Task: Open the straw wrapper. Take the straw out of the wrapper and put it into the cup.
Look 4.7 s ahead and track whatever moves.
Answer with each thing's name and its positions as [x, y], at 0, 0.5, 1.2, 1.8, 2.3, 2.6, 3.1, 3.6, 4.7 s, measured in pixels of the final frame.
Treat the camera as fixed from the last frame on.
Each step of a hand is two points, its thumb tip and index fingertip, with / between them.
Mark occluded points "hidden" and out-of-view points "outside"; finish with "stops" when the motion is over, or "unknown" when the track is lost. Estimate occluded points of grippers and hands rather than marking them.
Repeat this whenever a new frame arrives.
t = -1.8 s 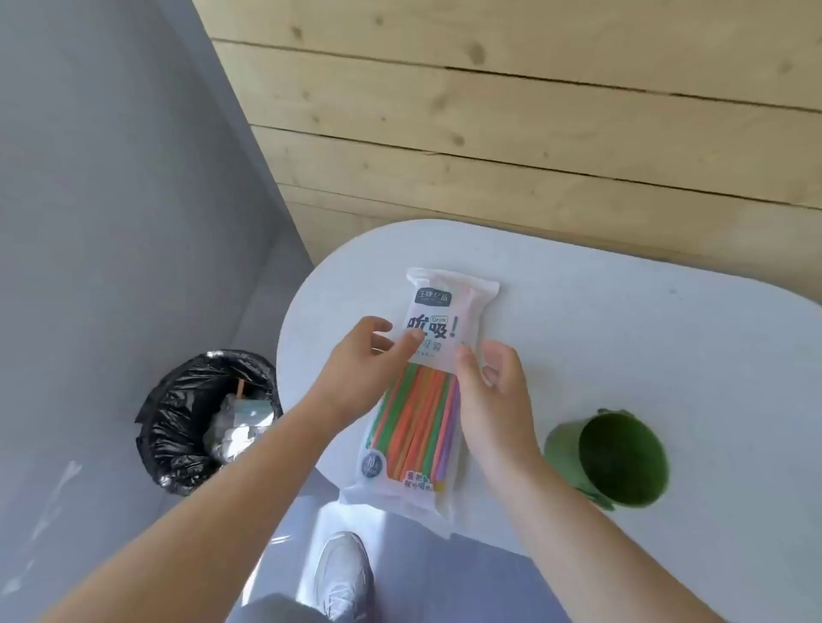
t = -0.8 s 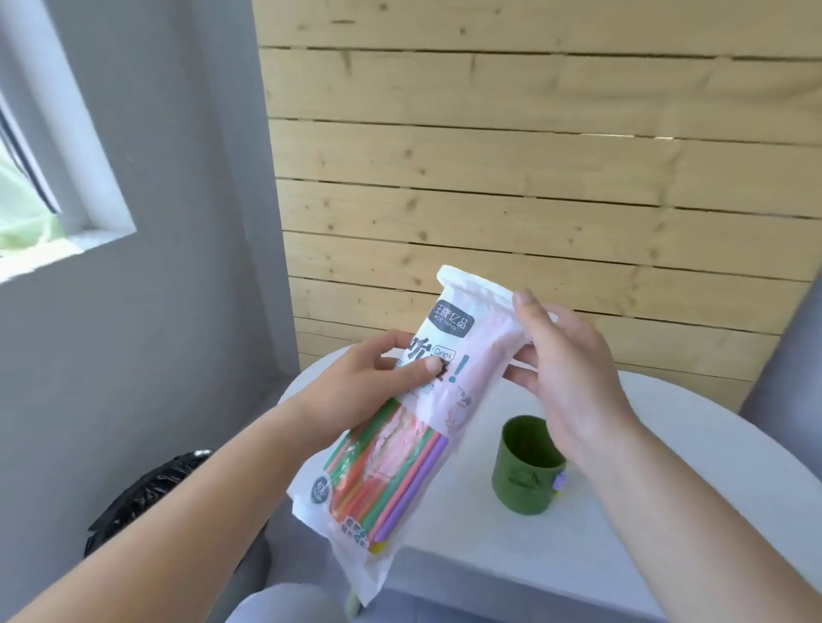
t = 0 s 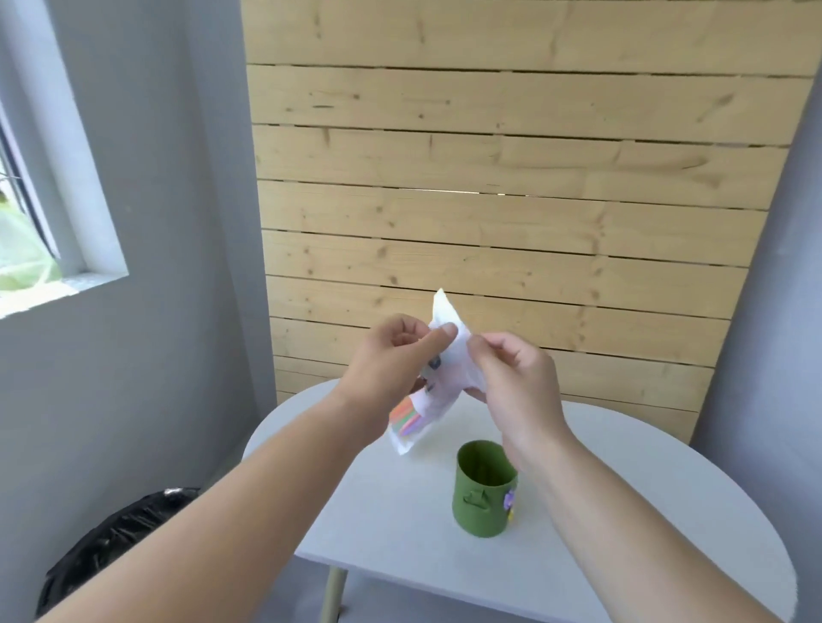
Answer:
plastic straw packet: [430, 385] [411, 372] [416, 381] [419, 386] [422, 386] [423, 378] [428, 379] [405, 337] [406, 282]
left hand: [451, 331]/[429, 347] [413, 345]/[410, 363] [418, 357]/[421, 374] [418, 364]/[421, 380] [417, 368]/[419, 386] [403, 357]/[404, 379] [420, 360]/[419, 381] [393, 341]/[425, 398] [441, 286]/[442, 287]
right hand: [472, 339]/[461, 348] [419, 357]/[420, 358] [421, 368]/[426, 373] [425, 369]/[418, 383] [430, 370]/[421, 387] [450, 363]/[444, 373] [443, 357]/[443, 369] [467, 316]/[464, 325] [503, 354]/[465, 352]

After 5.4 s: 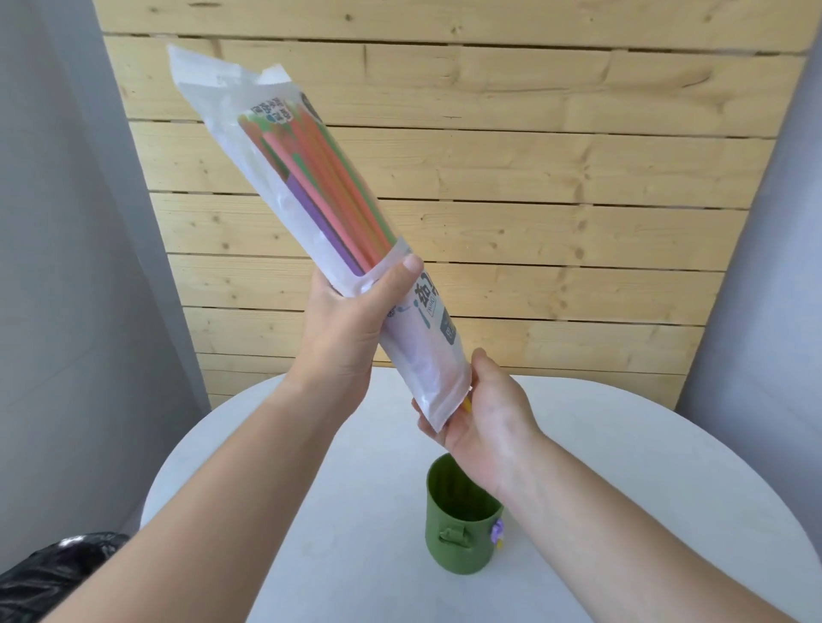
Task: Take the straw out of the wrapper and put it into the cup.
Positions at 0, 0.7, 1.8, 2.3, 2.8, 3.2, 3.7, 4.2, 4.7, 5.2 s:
plastic straw packet: [349, 238] [301, 311] [243, 350] [193, 358] [268, 359] [254, 362] [273, 361] [259, 359] [279, 352] [275, 355]
yellow and orange straw pair: hidden hidden [415, 356] [518, 373] [534, 428] [559, 393] [498, 440] [465, 441] [470, 455] [470, 455]
left hand: [419, 265]/[400, 251] [390, 325]/[396, 317] [327, 330]/[334, 327] [286, 339]/[294, 332] [351, 351]/[363, 342] [341, 351]/[353, 344] [352, 352]/[368, 345] [338, 345]/[359, 337] [362, 345]/[378, 329] [353, 341]/[367, 334]
right hand: [473, 351]/[430, 359] [462, 347]/[446, 375] [460, 347]/[461, 351] [617, 342]/[633, 349] [563, 377]/[577, 379] [605, 328]/[616, 333] [511, 361]/[523, 367] [497, 311]/[511, 324] [459, 347]/[453, 360] [470, 338]/[464, 355]

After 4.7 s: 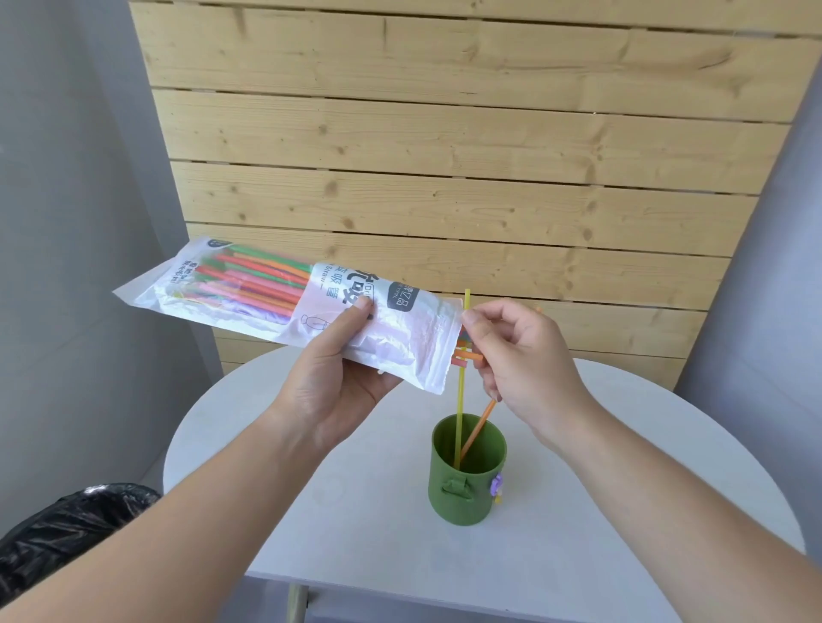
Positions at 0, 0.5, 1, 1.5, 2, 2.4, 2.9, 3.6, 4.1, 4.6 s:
plastic straw packet: [299, 308] [295, 312] [268, 312] [226, 322] [258, 318] [267, 319] [264, 314] [266, 310] [259, 313] [260, 316]
small orange and pink straw bunch: hidden [459, 314] [442, 298] [535, 318] [567, 392] [494, 385] [476, 383] stops
left hand: [376, 305]/[391, 292] [368, 302]/[380, 297] [342, 297]/[354, 291] [302, 305]/[310, 299] [335, 308]/[346, 301] [340, 310]/[352, 303] [337, 302]/[351, 295] stops
right hand: [467, 311]/[461, 324] [479, 302]/[472, 319] [515, 285]/[510, 302] [632, 291]/[632, 307] [607, 332]/[624, 355] [494, 315]/[511, 303] [471, 271]/[482, 284] [468, 291]/[453, 313] [474, 286]/[467, 302] [474, 293]/[468, 300]

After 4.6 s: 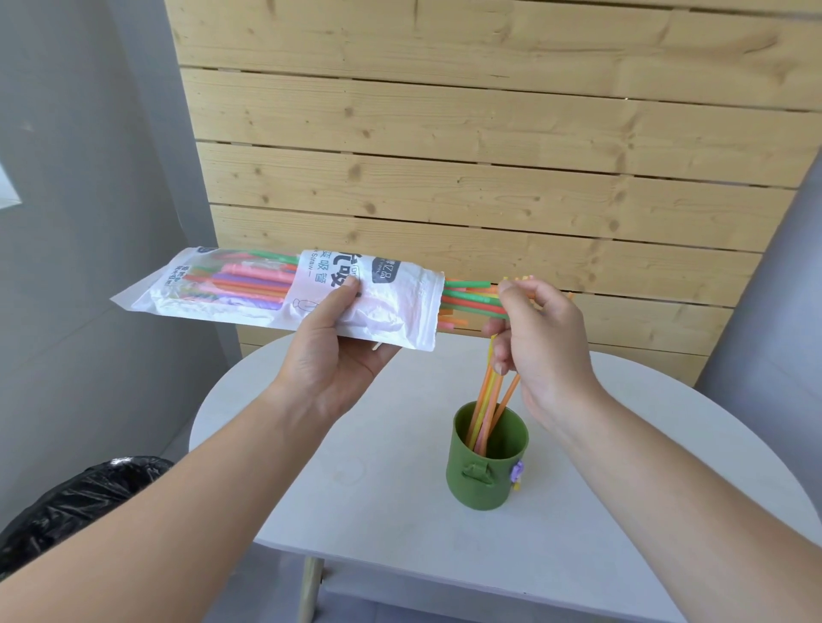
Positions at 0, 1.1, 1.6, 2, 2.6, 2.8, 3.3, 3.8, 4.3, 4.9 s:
plastic straw packet: [289, 295] [271, 295] [250, 301] [255, 302] [266, 306] [258, 308] [274, 312] [281, 311] [267, 311] [228, 305]
large multicolored straw bunch: [462, 301] [457, 283] [473, 284] [507, 297] [527, 312] [542, 308] [605, 375] [569, 375] [516, 370] [486, 376]
short thick pink straw: hidden [452, 275] [471, 275] [513, 283] [446, 434] stops
left hand: [367, 283]/[375, 279] [348, 280]/[351, 276] [326, 285]/[330, 278] [331, 290]/[333, 281] [343, 296]/[343, 292] [333, 298]/[336, 293] [347, 304]/[351, 297] [354, 304]/[358, 297] [339, 303]/[341, 295] [301, 292]/[308, 281]
right hand: [503, 279]/[497, 286] [546, 263]/[537, 276] [583, 261]/[574, 274] [623, 270]/[618, 288] [631, 292]/[625, 308] [646, 289]/[641, 301] [680, 310]/[679, 332] [587, 305]/[599, 323] [508, 302]/[525, 278] [439, 320]/[462, 316]

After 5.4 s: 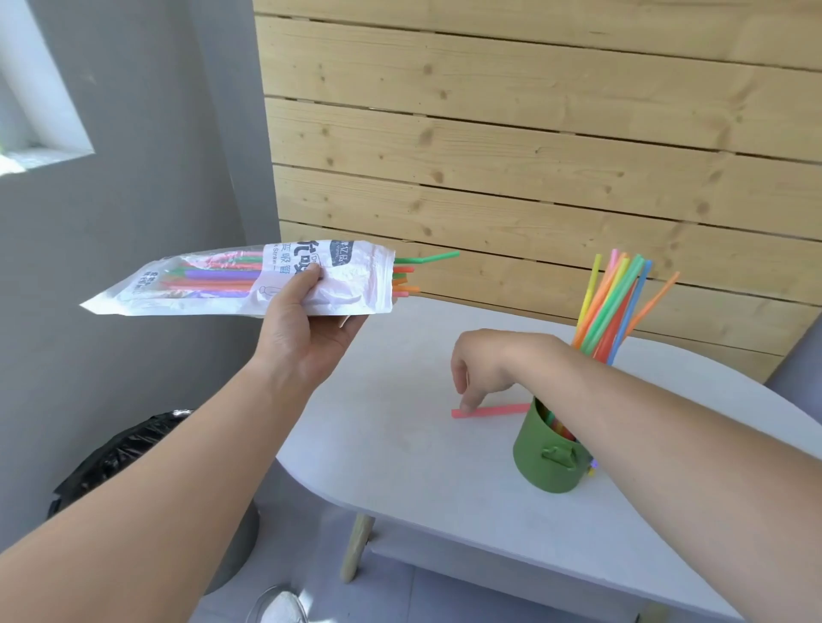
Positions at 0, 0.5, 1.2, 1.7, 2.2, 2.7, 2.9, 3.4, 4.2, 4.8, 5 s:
plastic straw packet: [252, 280] [251, 277] [332, 272] [376, 276] [393, 263] [376, 254] [363, 255] [374, 255] [352, 260] [344, 265] [356, 263]
short thick pink straw: [511, 410] [500, 395] [675, 314] [640, 390] [719, 417] stops
green, pink and red straw bunch: hidden hidden hidden hidden hidden [552, 281] [546, 274] [554, 289] [558, 277] [727, 371] [716, 385]
left hand: [330, 267]/[335, 261] [329, 263]/[333, 257] [408, 267]/[410, 260] [448, 275]/[452, 268] [465, 261]/[477, 256] [452, 256]/[466, 252] [441, 253]/[450, 247] [451, 257]/[462, 255] [431, 257]/[436, 248] [420, 265]/[425, 256] [434, 268]/[437, 263]
right hand: [459, 414]/[463, 392] [455, 402]/[457, 391] [699, 255]/[706, 258] [621, 349]/[633, 337] [607, 255]/[598, 284] [561, 277]/[554, 286] [589, 263]/[580, 275] [584, 261]/[571, 288] [631, 281]/[628, 290] outside/[815, 360] [788, 364]/[798, 376]

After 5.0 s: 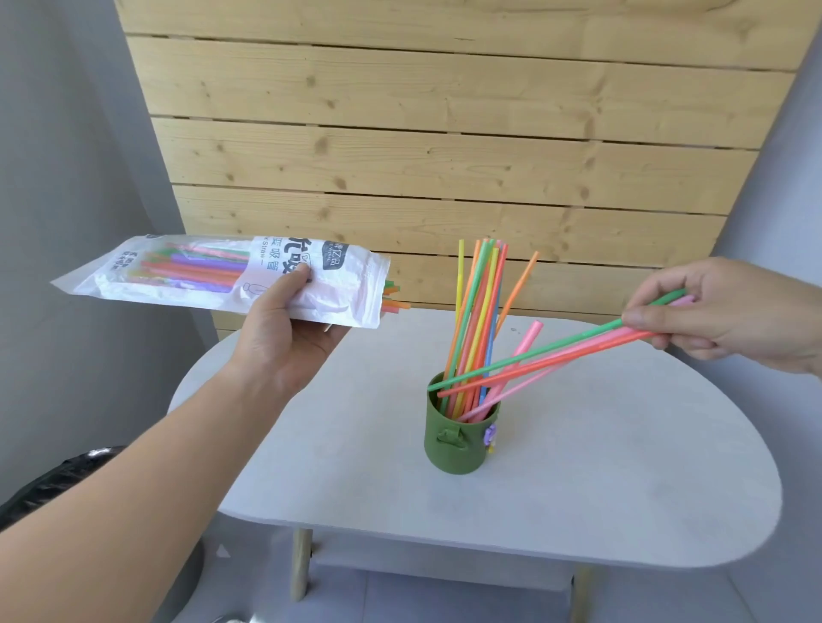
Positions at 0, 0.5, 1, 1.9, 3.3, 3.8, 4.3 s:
plastic straw packet: [238, 276] [241, 277] [251, 278] [243, 273] [246, 260] [218, 267] [230, 273]
green, pink and red straw bunch: [563, 352] [561, 352] [520, 341] [487, 345] stops
pink and orange bendy straw bunch: hidden hidden hidden hidden [419, 284] [434, 261] [560, 278]
left hand: [317, 273]/[327, 268] [321, 273]/[329, 265] [328, 275]/[339, 269] [318, 262]/[328, 255] [329, 249]/[336, 247] [299, 252]/[303, 245] [308, 261]/[314, 251]
right hand: [612, 325]/[626, 335] [604, 317]/[628, 314] [536, 291]/[554, 285] [478, 215]/[511, 178] [427, 263]/[432, 279] [500, 247]/[501, 257] [648, 244]/[638, 253]

